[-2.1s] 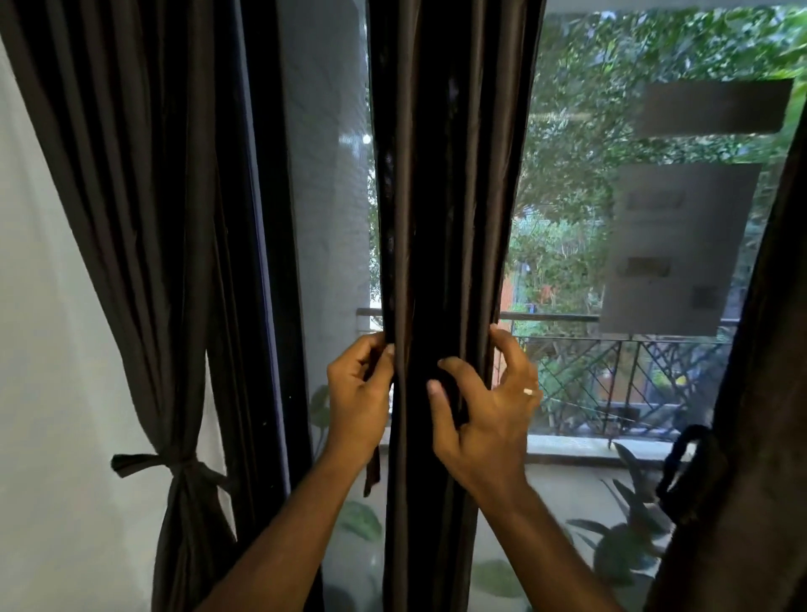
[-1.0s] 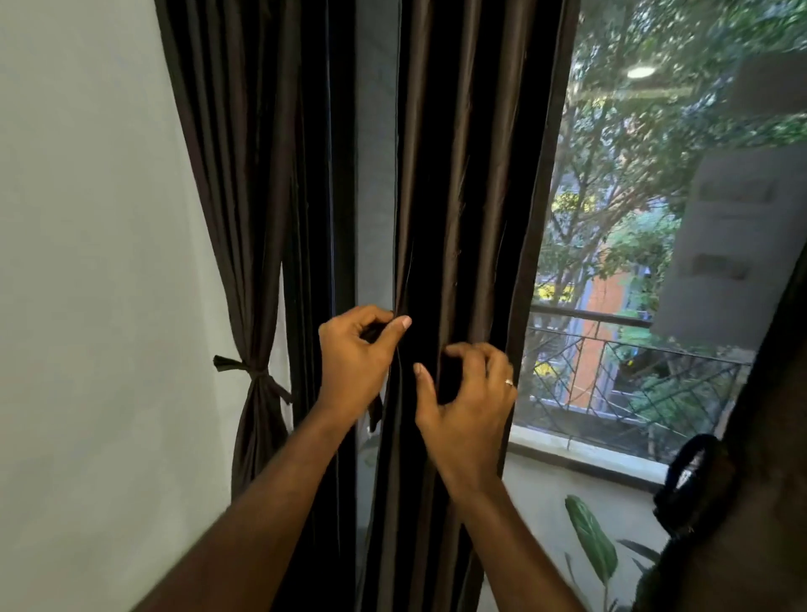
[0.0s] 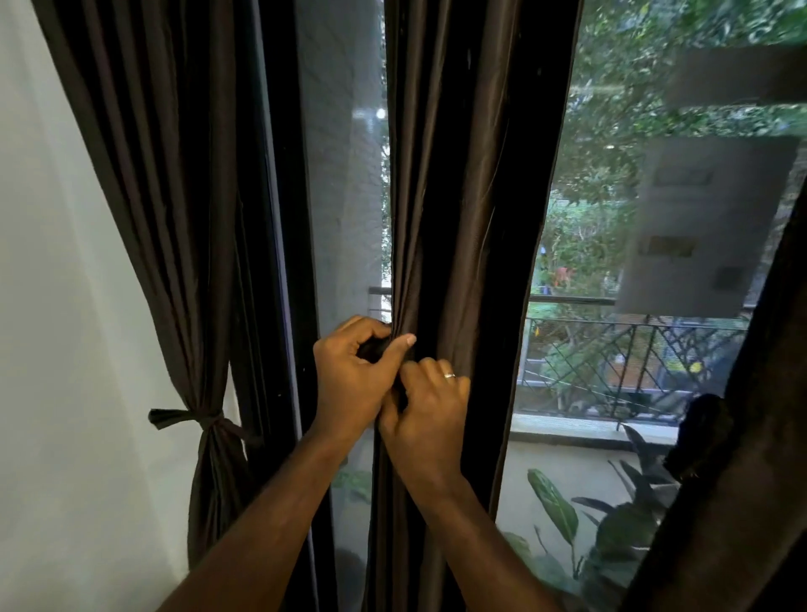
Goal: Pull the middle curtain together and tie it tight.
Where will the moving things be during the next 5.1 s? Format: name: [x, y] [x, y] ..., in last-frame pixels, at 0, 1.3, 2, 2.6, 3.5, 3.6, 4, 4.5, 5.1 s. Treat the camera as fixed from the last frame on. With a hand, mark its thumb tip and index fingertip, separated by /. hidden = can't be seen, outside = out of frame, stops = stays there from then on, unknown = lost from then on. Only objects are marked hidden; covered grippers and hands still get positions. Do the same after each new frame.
dark brown curtain: [462, 290] [473, 287] [458, 283] [450, 270] [445, 271] [445, 272] [432, 273] [438, 272] [429, 273]
left hand: [409, 335]/[394, 342] [409, 337]/[405, 347] [410, 338]/[414, 351] [406, 344]/[411, 326] [403, 348]/[405, 332] [404, 352]/[399, 333] [393, 340]/[393, 338] [392, 338]/[392, 343] [398, 342]/[396, 353]
right hand: [395, 379]/[396, 381] [424, 388]/[419, 376] [424, 377]/[417, 354] [409, 388]/[397, 357] [416, 376]/[410, 372] [417, 373]/[410, 370] [403, 389]/[389, 368] [469, 374]/[474, 365] [393, 392]/[386, 363]

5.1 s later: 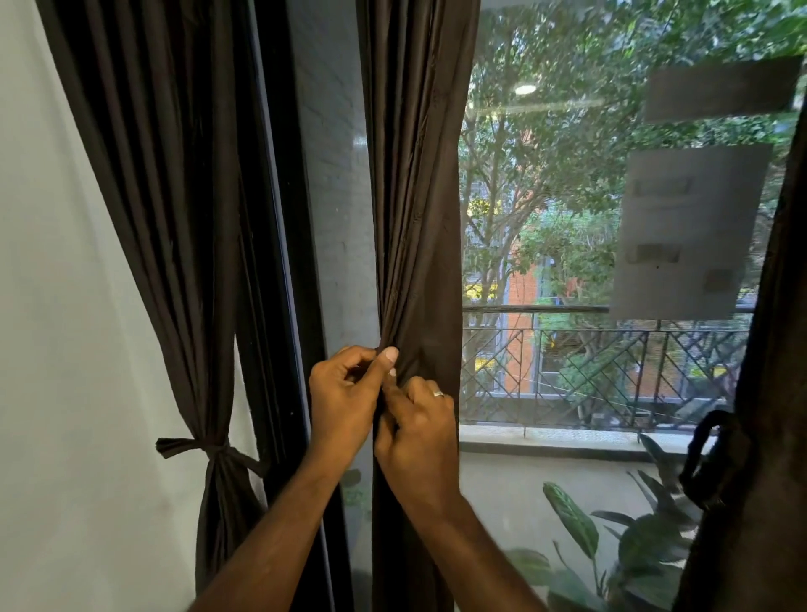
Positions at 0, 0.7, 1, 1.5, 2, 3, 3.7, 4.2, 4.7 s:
dark brown curtain: [419, 290] [415, 292] [410, 293] [400, 296] [397, 290] [378, 288] [366, 284] [383, 285] [377, 291]
brown fabric tieback with white tips: [383, 442] [383, 442] [383, 442] [383, 442] [383, 442] [383, 442] [383, 442] [415, 381] [367, 414]
left hand: [392, 355]/[392, 365] [388, 360]/[380, 374] [382, 355]/[374, 370] [380, 359]/[382, 370] [376, 363]/[369, 375] [372, 367]/[368, 370] [361, 366]/[361, 359] [375, 361]/[371, 362] [346, 361]/[358, 384]
right hand: [390, 402]/[384, 375] [445, 371]/[473, 347] [434, 388]/[433, 389] [383, 411]/[371, 389] [417, 378]/[431, 359] [365, 414]/[362, 407] [374, 422]/[359, 403] [413, 387]/[424, 411] [382, 383]/[355, 391]

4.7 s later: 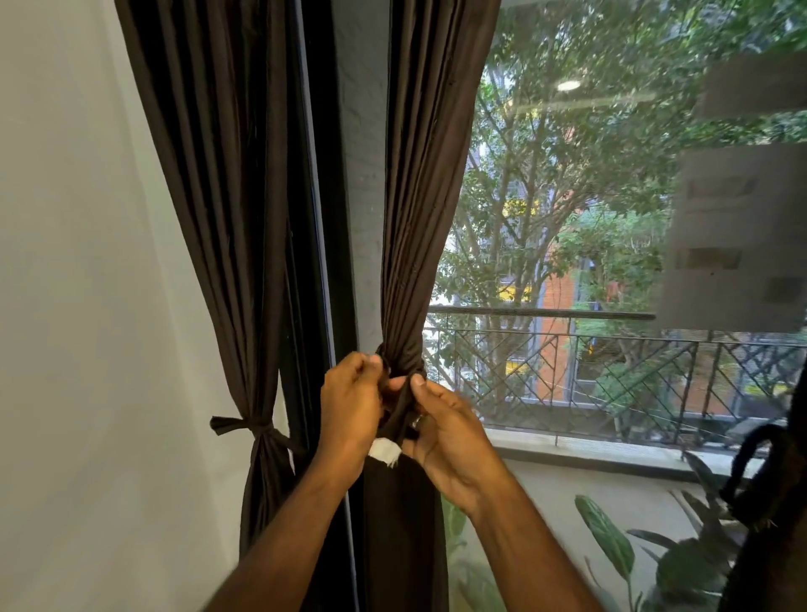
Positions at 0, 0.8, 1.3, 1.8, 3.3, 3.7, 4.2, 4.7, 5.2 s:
dark brown curtain: [409, 290] [421, 302] [422, 312] [426, 314] [426, 308] [435, 304] [429, 299] [424, 299] outside
brown fabric tieback with white tips: [396, 410] [395, 396] [419, 387] [429, 389] [427, 380] [427, 376] [418, 344] [420, 346] [458, 345]
left hand: [377, 357]/[388, 381] [378, 402]/[391, 422] [416, 375]/[425, 394] [427, 396]/[418, 407] [427, 368]/[417, 390] [418, 374]/[431, 371] [383, 271]/[397, 303] [387, 276]/[395, 307] [440, 285]/[424, 306]
right hand: [411, 380]/[384, 387] [405, 381]/[394, 387] [401, 415]/[395, 413] [452, 387]/[438, 384] [423, 382]/[417, 410] [429, 383]/[432, 406] [442, 384]/[455, 416] [445, 388]/[463, 418] [494, 327]/[492, 330]

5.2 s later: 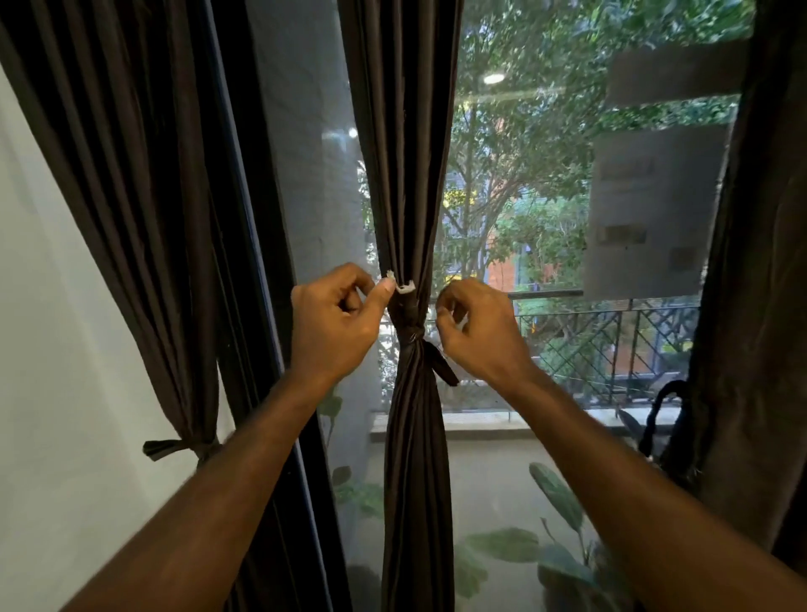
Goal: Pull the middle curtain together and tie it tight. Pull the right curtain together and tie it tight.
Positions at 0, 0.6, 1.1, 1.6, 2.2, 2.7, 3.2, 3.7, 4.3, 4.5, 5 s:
dark brown curtain: [759, 328] [759, 328] [759, 328] outside outside outside outside outside outside outside outside
left hand: [387, 276]/[373, 299] [562, 207]/[523, 227] outside/[799, 21] outside outside outside outside outside outside outside outside
right hand: [445, 314]/[443, 316] [619, 241]/[621, 243] outside outside outside outside outside outside outside outside outside

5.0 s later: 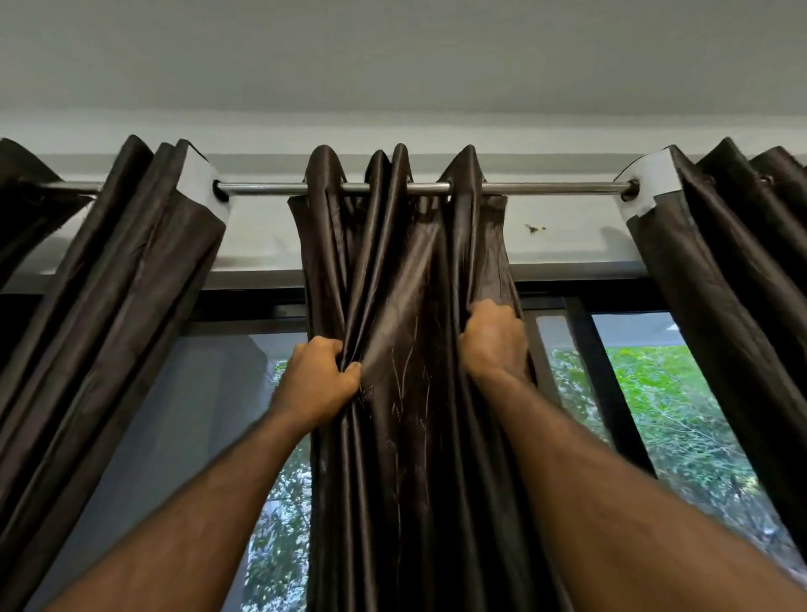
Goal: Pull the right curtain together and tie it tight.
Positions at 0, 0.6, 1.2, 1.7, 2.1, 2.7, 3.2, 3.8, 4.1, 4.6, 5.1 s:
dark brown curtain: [416, 372] [338, 425] outside outside outside outside outside outside outside outside outside
left hand: [358, 364]/[349, 375] [329, 392]/[317, 392] outside outside outside outside outside outside outside outside outside
right hand: [478, 326]/[471, 320] [362, 375]/[375, 318] outside outside outside outside outside outside outside outside outside

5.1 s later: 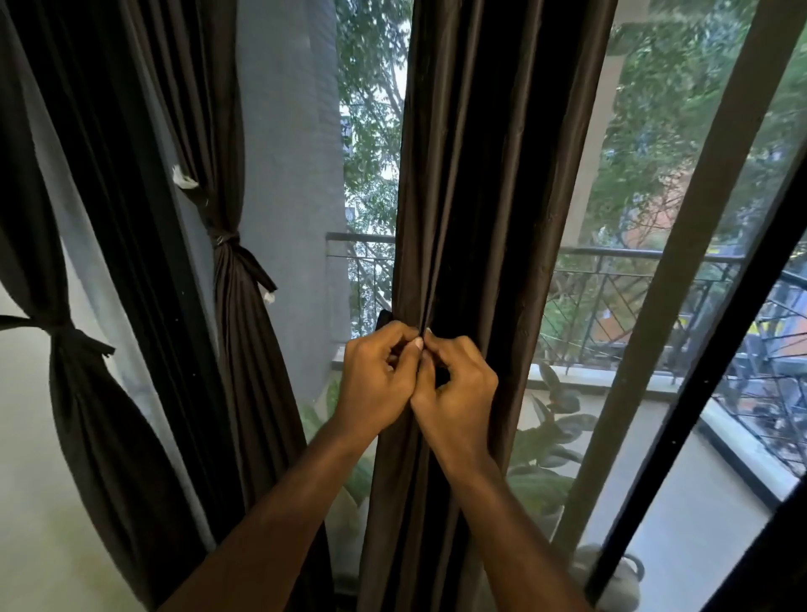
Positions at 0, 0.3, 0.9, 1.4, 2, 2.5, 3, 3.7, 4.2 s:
left hand: [414, 338]/[421, 345] [411, 323]/[405, 344] [404, 324]/[395, 346] [416, 327]/[412, 345] [417, 323]/[420, 343] [410, 312]/[403, 337] [421, 316]/[412, 341] stops
right hand: [428, 347]/[423, 334] [423, 369]/[407, 344] [471, 342]/[468, 335] [432, 341]/[426, 338] [424, 344]/[425, 341] [463, 371]/[459, 356] [503, 346]/[505, 330] [436, 345]/[426, 348] [424, 352]/[420, 345]

